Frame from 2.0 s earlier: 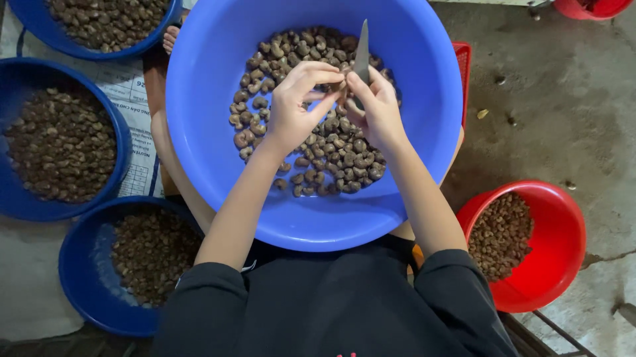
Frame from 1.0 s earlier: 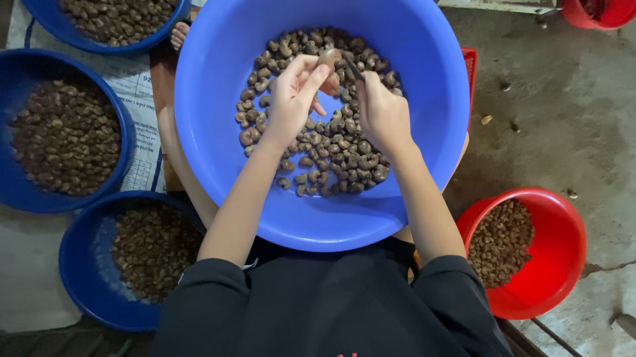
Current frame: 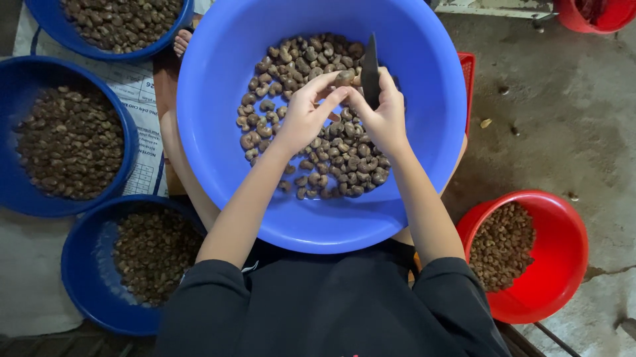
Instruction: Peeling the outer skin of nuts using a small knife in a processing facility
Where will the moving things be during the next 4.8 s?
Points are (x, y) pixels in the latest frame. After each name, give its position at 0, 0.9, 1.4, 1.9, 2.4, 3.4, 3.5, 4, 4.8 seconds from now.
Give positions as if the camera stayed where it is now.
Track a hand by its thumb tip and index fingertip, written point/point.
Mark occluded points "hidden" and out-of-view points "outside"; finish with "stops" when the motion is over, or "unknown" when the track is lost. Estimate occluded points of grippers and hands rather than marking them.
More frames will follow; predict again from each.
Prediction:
small dark knife: (371, 75) (351, 82) (441, 73) (539, 57) (440, 38) (331, 74) (346, 72) (341, 71) (367, 55)
brown cashew nut: (346, 77) (334, 81) hidden hidden hidden hidden hidden hidden hidden
brown cashew nut: hidden hidden hidden hidden hidden (314, 69) (318, 72) (311, 64) (344, 80)
left hand: (344, 91)/(351, 74) (333, 93)/(328, 80) (355, 113)/(352, 93) (362, 186)/(364, 179) (395, 120)/(389, 121) (320, 74)/(315, 65) (316, 77)/(314, 68) (312, 72)/(307, 64) (332, 81)/(340, 65)
right hand: (347, 87)/(354, 77) (355, 92)/(356, 91) (414, 72)/(423, 67) (523, 57)/(519, 67) (436, 37)/(433, 38) (344, 93)/(342, 75) (352, 94)/(357, 88) (350, 85)/(355, 86) (351, 76)/(350, 70)

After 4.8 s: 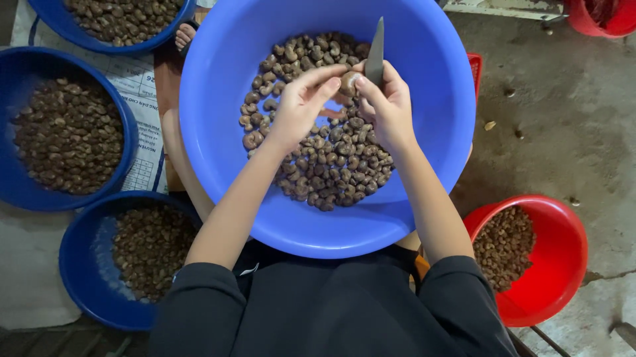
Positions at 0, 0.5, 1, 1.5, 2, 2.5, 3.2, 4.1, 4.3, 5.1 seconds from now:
small dark knife: (376, 58) (348, 68) (353, 71) (377, 65) (351, 72) (355, 77) (367, 78) (352, 75) (354, 71) (575, 97)
brown cashew nut: (351, 82) (320, 62) (326, 65) (343, 82) (330, 76) (332, 79) (348, 92) (328, 72) (329, 72) hidden
left hand: (338, 84)/(347, 67) (320, 72)/(319, 68) (327, 76)/(323, 73) (349, 93)/(348, 71) (336, 85)/(337, 94) (336, 93)/(323, 106) (345, 106)/(338, 101) (328, 83)/(326, 65) (326, 83)/(328, 67) (380, 123)/(377, 87)
right hand: (358, 79)/(357, 72) (355, 86)/(364, 92) (361, 87)/(369, 94) (355, 84)/(359, 81) (353, 84)/(350, 83) (363, 88)/(365, 84) (349, 97)/(358, 84) (360, 89)/(365, 94) (360, 88)/(363, 90) (560, 92)/(556, 96)

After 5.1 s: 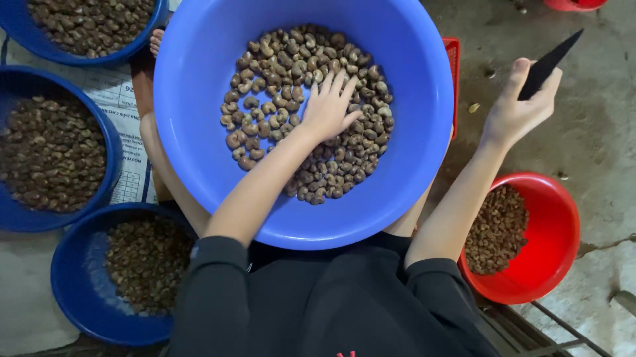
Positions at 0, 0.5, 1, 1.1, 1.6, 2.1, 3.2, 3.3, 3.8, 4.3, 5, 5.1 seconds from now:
small dark knife: (543, 67) (435, 5) (429, 13) (430, 12) (352, 45) (316, 59) (348, 49) (355, 47) (326, 59) (355, 55) (329, 65) (335, 64)
brown cashew nut: hidden hidden hidden hidden (334, 61) (294, 50) (328, 73) (330, 71) (309, 61) (321, 65) stops
left hand: (362, 113)/(354, 78) (343, 174)/(358, 151) (348, 82)/(350, 81) (342, 88)/(347, 89) (328, 67)/(330, 52) (298, 61)/(295, 43) (328, 79)/(329, 65) (330, 79)/(322, 58) (311, 67)/(308, 55) (319, 76)/(320, 63) (315, 78)/(314, 88) (315, 78)/(313, 96)
right hand: (528, 63)/(525, 69) (420, 11)/(414, 25) (415, 23)/(415, 40) (415, 24)/(414, 38) (338, 62)/(340, 60) (328, 78)/(327, 63) (337, 68)/(334, 67) (339, 67)/(337, 62) (338, 74)/(334, 61) (344, 62)/(345, 58) (337, 77)/(332, 72) (340, 74)/(337, 70)

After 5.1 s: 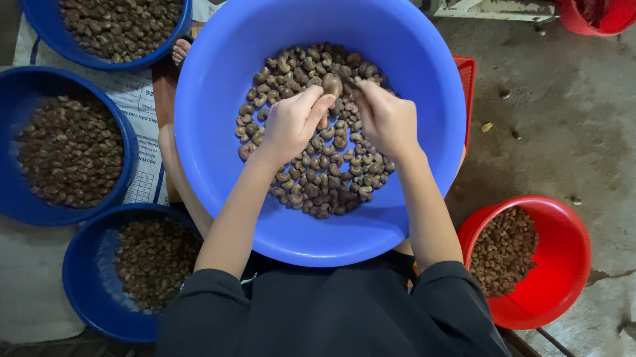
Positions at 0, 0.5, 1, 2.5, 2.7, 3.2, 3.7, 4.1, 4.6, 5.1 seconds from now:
small dark knife: (350, 82) (353, 82) (367, 83) (484, 82) (516, 100) (390, 48) (358, 81) (355, 84) (374, 82) (366, 87)
brown cashew nut: (332, 85) (333, 87) (349, 105) hidden hidden hidden hidden hidden hidden hidden
brown cashew nut: hidden hidden hidden hidden hidden (339, 108) (333, 77) (332, 81) (353, 98) (338, 85)
left hand: (330, 97)/(326, 113) (330, 101)/(326, 113) (347, 117)/(355, 126) (347, 124)/(340, 123) (319, 132)/(330, 124) (348, 107)/(347, 103) (331, 85)/(334, 67) (330, 91)/(332, 71) (351, 105)/(355, 89) (334, 94)/(338, 77)
right hand: (354, 92)/(352, 89) (359, 91)/(358, 94) (343, 104)/(344, 89) (460, 80)/(461, 85) (492, 95)/(518, 101) (393, 69)/(390, 68) (366, 99)/(366, 88) (363, 100)/(365, 92) (360, 95)/(365, 84) (361, 98)/(361, 86)

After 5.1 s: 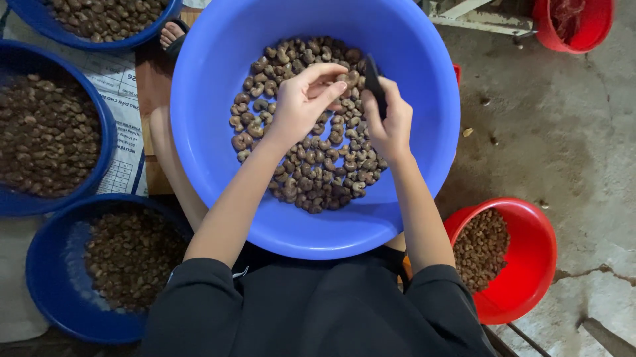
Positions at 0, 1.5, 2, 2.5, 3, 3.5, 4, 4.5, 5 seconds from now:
small dark knife: (374, 83) (370, 76) (373, 78) (365, 84) (378, 78) (379, 93) (361, 89) (387, 79) (530, 110)
brown cashew nut: (349, 78) (354, 92) (342, 77) (339, 77) (353, 98) (350, 80) (351, 89) (371, 85) hidden
left hand: (344, 87)/(349, 71) (351, 97)/(356, 84) (343, 87)/(335, 70) (339, 87)/(333, 69) (354, 106)/(355, 85) (347, 83)/(353, 71) (344, 85)/(355, 80) (368, 111)/(370, 98) (373, 135)/(370, 115)
right hand: (368, 93)/(368, 82) (360, 91)/(357, 76) (375, 93)/(368, 90) (368, 99)/(364, 94) (368, 96)/(365, 90) (361, 97)/(366, 89) (365, 99)/(361, 92) (364, 98)/(370, 88) (513, 105)/(527, 117)

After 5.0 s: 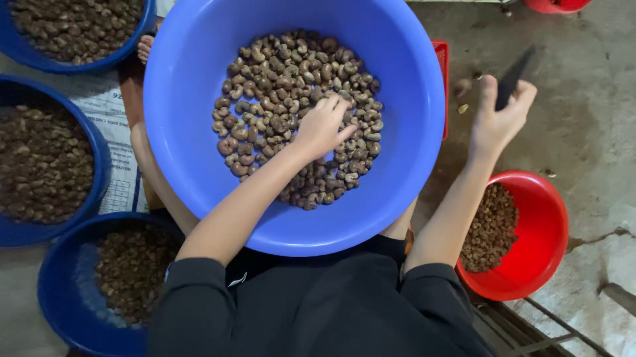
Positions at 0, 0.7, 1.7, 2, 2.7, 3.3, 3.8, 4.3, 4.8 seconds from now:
small dark knife: (511, 79) (485, 40) (348, 53) (353, 53) (337, 72) (344, 58) (342, 74) (333, 76) (343, 60)
brown cashew nut: hidden hidden (327, 78) (327, 70) (303, 62) (327, 85) (323, 78) (300, 65) (327, 81)
left hand: (356, 125)/(351, 105) (331, 165)/(339, 144) (335, 91)/(320, 67) (325, 83)/(323, 61) (310, 73)/(299, 57) (330, 96)/(327, 77) (318, 83)/(323, 71) (301, 76)/(299, 57) (327, 93)/(331, 73)
right hand: (492, 77)/(509, 87) (468, 48)/(466, 62) (334, 72)/(336, 64) (337, 68)/(342, 67) (338, 81)/(335, 76) (331, 78)/(327, 75) (322, 84)/(327, 67) (334, 86)/(330, 73) (331, 75)/(329, 74)

